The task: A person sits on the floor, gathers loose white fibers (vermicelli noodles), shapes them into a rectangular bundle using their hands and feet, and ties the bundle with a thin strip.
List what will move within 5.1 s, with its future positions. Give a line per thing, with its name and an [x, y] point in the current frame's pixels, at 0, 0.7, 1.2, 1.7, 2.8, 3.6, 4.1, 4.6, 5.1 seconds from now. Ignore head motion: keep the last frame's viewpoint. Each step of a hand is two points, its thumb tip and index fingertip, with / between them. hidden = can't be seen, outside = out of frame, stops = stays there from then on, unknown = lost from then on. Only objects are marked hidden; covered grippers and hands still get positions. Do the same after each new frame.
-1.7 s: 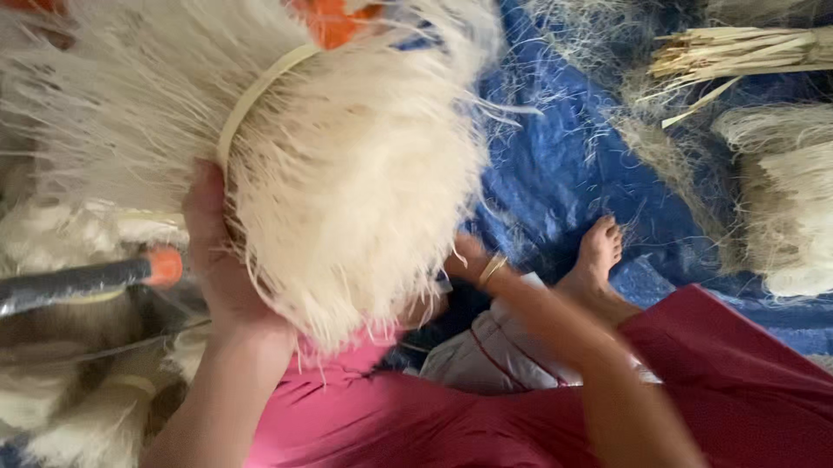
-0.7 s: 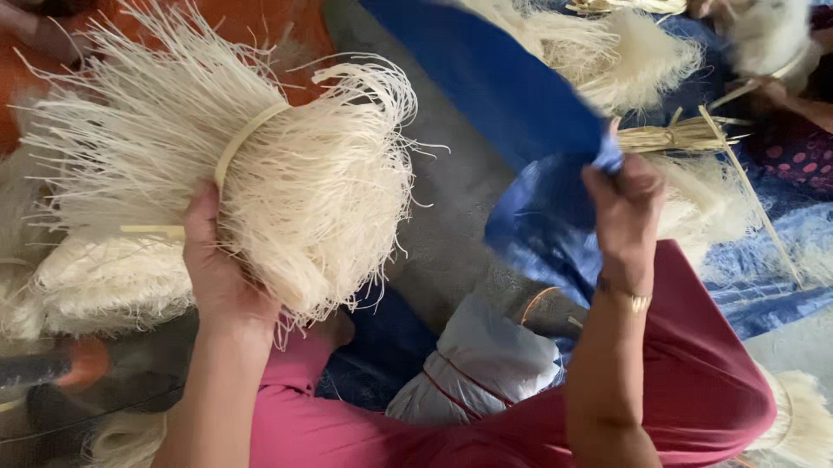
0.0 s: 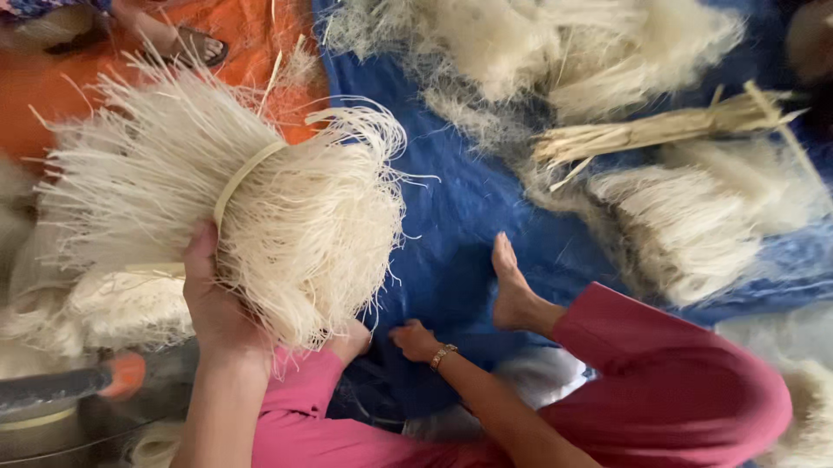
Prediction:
tied vermicelli bundle: [247, 202] [455, 121] [530, 177] [554, 144] [476, 95] [525, 128] [530, 112] [479, 162] [411, 245]
blue tarp: [456, 227] [573, 200] stops
left hand: [197, 223]/[239, 203] [444, 153]/[437, 137] [529, 187]/[519, 168] [570, 159]/[540, 122] [460, 95]/[483, 92] [524, 123]/[531, 127] [528, 102]/[543, 103] [483, 167]/[468, 146] [414, 254]/[392, 229]
right hand: [385, 345]/[381, 340] [536, 232]/[540, 222] [673, 117]/[641, 71] [630, 134]/[631, 115] [608, 64]/[622, 22] [595, 154]/[589, 159] [645, 154]/[669, 120] [569, 167]/[578, 126] [429, 260]/[426, 237]

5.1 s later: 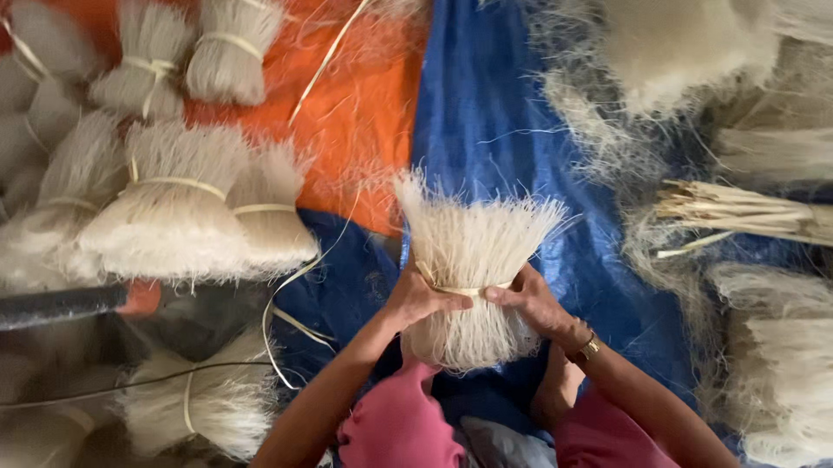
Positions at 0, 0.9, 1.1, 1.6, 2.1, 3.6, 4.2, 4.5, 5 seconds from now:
tied vermicelli bundle: [471, 279] [632, 234] [632, 108] [507, 93] [106, 198] stops
bunch of bamboo strips: [755, 214] hidden hidden hidden hidden outside outside outside outside
single bamboo strip: hidden hidden hidden hidden hidden [754, 238] [700, 262] [670, 275] [624, 275]
left hand: [471, 311]/[456, 258] [648, 282]/[615, 204] [627, 164]/[615, 87] [559, 124]/[586, 73] [582, 166]/[610, 131] [685, 235]/[680, 227] [732, 222]/[715, 229] [707, 214]/[696, 243] [622, 302]/[611, 299]
right hand: [485, 300]/[492, 263] [731, 449]/[753, 410] [745, 462]/[754, 434] outside [676, 402]/[669, 384] [730, 243]/[721, 243] [692, 248]/[687, 249] [603, 318]/[603, 319] [534, 331]/[542, 340]

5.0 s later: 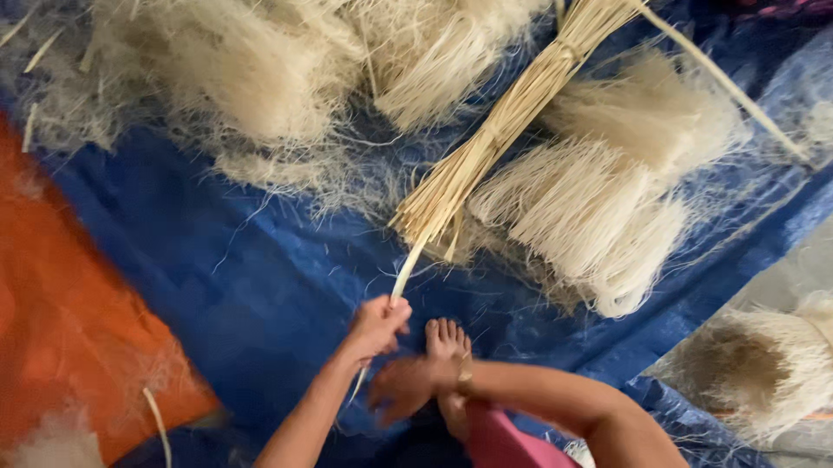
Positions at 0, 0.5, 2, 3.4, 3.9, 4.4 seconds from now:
blue tarp: [345, 260] [345, 260] [349, 420] [370, 259] stops
bunch of bamboo strips: [501, 127] [502, 117] [513, 106] stops
single bamboo strip: [397, 289] [320, 277] outside [252, 356] [292, 329] [304, 321]
left hand: [409, 316]/[409, 313] [193, 404]/[209, 395] outside outside/[345, 452] [281, 322]/[288, 324] [295, 306]/[283, 311]
right hand: [375, 400]/[393, 395] [436, 200]/[430, 177] outside [335, 379]/[358, 353] [369, 379]/[370, 389] [376, 408]/[382, 395]

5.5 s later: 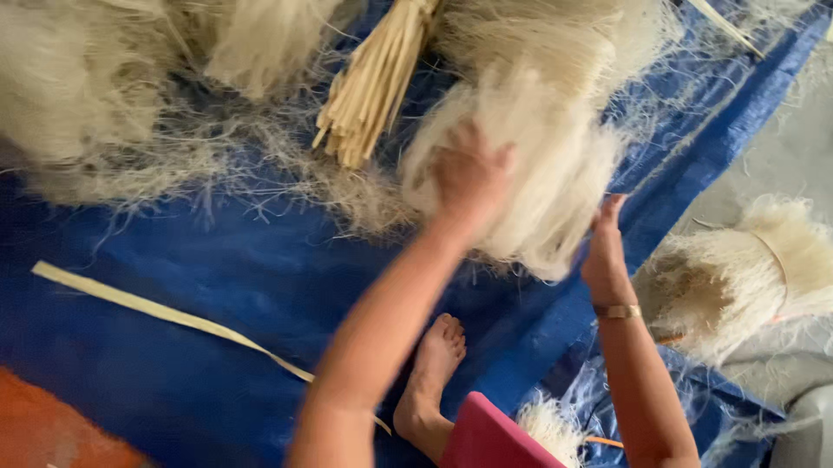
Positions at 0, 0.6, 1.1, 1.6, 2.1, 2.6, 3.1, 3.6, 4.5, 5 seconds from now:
loose vermicelli stack: [521, 175] [519, 175] [551, 211] [545, 216] [554, 268] [556, 338] [527, 236] [403, 289] [413, 318] [422, 307]
left hand: [521, 152]/[471, 127] [501, 167]/[453, 136] [577, 190]/[497, 150] [549, 205]/[494, 174] [559, 278]/[516, 227] [543, 358]/[482, 271] [429, 402]/[396, 210] [340, 351]/[325, 285] [340, 367]/[343, 336] [373, 373]/[339, 337]
right hand: [615, 189]/[593, 205] [586, 175]/[568, 181] [606, 209]/[561, 195] [616, 195]/[567, 194] [599, 294]/[555, 280] [605, 350]/[562, 324] [564, 287]/[556, 274] [434, 325]/[426, 296] [458, 341]/[459, 318] [469, 332]/[471, 321]

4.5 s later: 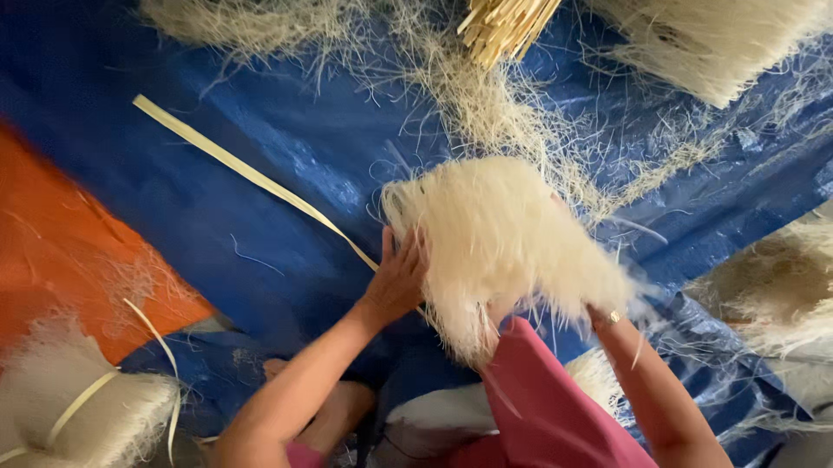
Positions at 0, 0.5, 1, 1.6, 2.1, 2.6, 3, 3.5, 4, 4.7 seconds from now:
loose vermicelli stack: [495, 247] [505, 239] [556, 159] [534, 177] [352, 246] [367, 241] [319, 263] [339, 256] [333, 261] [341, 262]
left hand: [422, 275]/[435, 246] [460, 287]/[437, 245] [491, 259]/[440, 132] [519, 260]/[460, 114] [371, 276]/[323, 199] [389, 260]/[344, 183] [368, 227]/[324, 183] [228, 217]/[205, 201] [258, 253]/[227, 228] [403, 300]/[302, 198]
right hand: [537, 279]/[536, 259] [544, 274]/[543, 265] [576, 206]/[524, 209] [488, 274]/[485, 262] [380, 285]/[374, 265] [400, 294]/[415, 277] [333, 232]/[312, 179] [337, 221]/[328, 201] [306, 264]/[289, 183] [339, 254]/[311, 202]

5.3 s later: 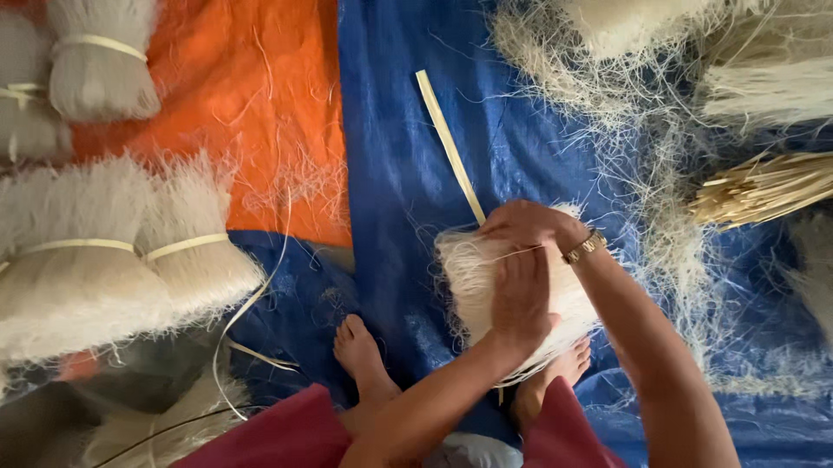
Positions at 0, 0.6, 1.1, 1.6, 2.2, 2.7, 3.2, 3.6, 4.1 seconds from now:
single bamboo strip: [476, 212] [476, 212] [499, 209] [544, 243] [510, 220] [459, 218] [477, 212] [502, 213] [492, 208]
loose vermicelli stack: [514, 286] [526, 283] [532, 274] [533, 277] [528, 271] [520, 270] [516, 266] [519, 264] [529, 266]
left hand: [549, 325]/[538, 245] [544, 297]/[508, 221] [547, 294]/[515, 205] [555, 296]/[520, 219] [518, 218]/[508, 193] [394, 194]/[391, 178] [484, 301]/[485, 275] [477, 299]/[481, 287] [481, 240]/[481, 227]
right hand: [484, 238]/[479, 237] [536, 250]/[531, 243] [500, 378]/[502, 380] [561, 429]/[547, 418] [514, 277]/[520, 271] [515, 265]/[519, 258] [507, 267]/[513, 262] [501, 277]/[506, 265] [492, 262]/[500, 256]

